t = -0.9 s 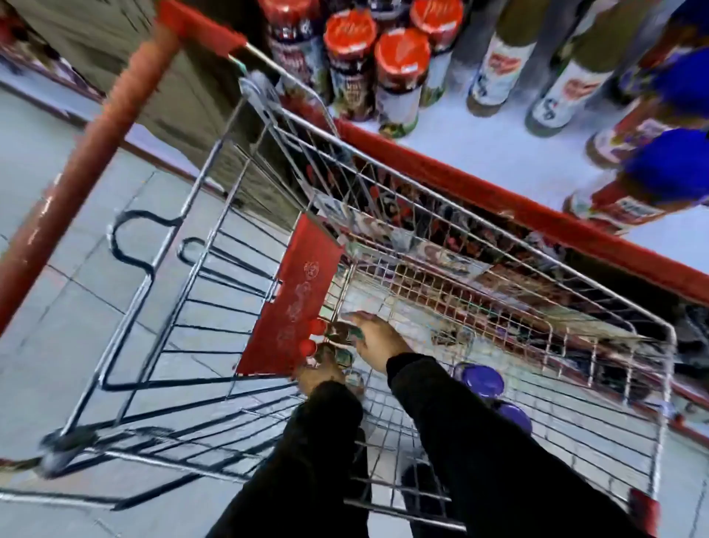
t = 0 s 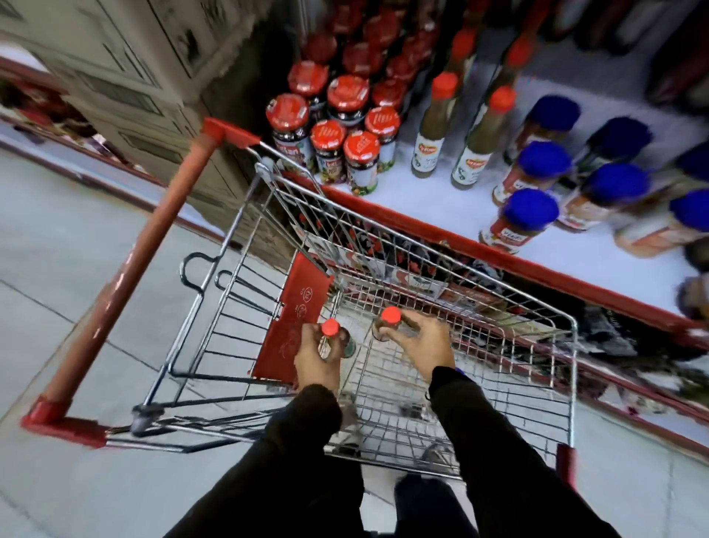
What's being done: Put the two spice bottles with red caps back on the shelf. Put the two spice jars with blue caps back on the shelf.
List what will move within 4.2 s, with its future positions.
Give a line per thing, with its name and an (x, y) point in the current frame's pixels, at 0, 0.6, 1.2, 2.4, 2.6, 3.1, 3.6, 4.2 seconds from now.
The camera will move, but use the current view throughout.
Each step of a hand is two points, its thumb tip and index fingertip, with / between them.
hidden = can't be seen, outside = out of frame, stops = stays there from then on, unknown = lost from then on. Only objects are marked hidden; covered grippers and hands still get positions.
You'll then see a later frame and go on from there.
red-capped green sauce bottle: (337, 338) (405, 199) (418, 178) (406, 173) stops
red-capped green sauce bottle: (387, 324) (467, 214) (464, 191) (455, 185) stops
blue-capped jar with dark label: (446, 379) (446, 379) (446, 379) (446, 379) (447, 380) (453, 372) (546, 316) (602, 248)
blue-capped jar with orange label: (471, 407) (471, 407) (471, 407) (471, 407) (471, 407) (506, 401) (637, 357) (683, 270)
left hand: (340, 338)/(327, 333) (422, 191)/(410, 168) (434, 161)/(432, 142) (441, 387)/(441, 358) (442, 391)/(445, 366) (450, 391)/(449, 363) (543, 337)/(538, 295) (604, 270)/(593, 224)
right hand: (379, 331)/(393, 311) (467, 211)/(483, 194) (466, 179)/(480, 173) (472, 431)/(479, 397) (467, 424)/(472, 395) (494, 419)/(509, 390) (618, 375)/(658, 343) (674, 283)/(707, 257)

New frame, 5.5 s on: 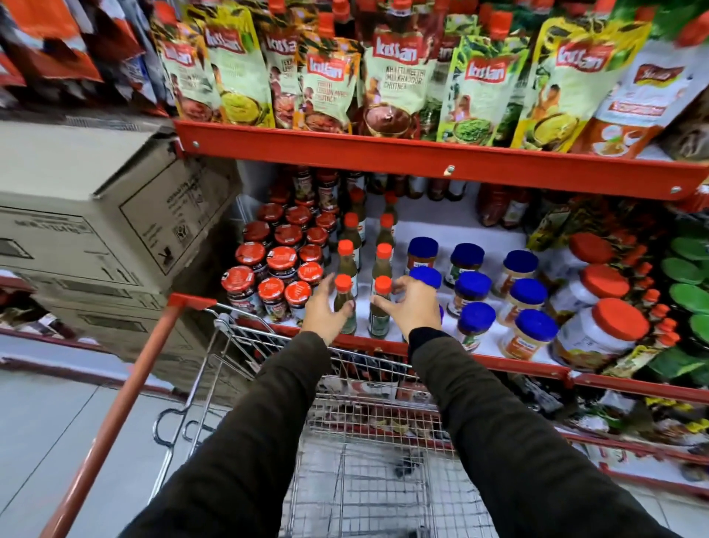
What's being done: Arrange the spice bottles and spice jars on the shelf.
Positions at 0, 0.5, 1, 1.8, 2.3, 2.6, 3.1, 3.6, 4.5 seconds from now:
left hand: (350, 304)/(335, 277) (352, 297)/(336, 290) (350, 300)/(342, 288) (347, 299)/(341, 285) (348, 307)/(326, 292) (401, 335)/(399, 333) (463, 323)/(459, 321) (465, 336)/(464, 332) (523, 332)/(528, 329)
right hand: (373, 297)/(389, 288) (376, 305)/(377, 286) (376, 304)/(379, 287) (375, 306)/(377, 289) (398, 300)/(405, 277) (490, 307)/(494, 300) (514, 314)/(492, 314) (540, 336)/(513, 337) (574, 333)/(549, 324)

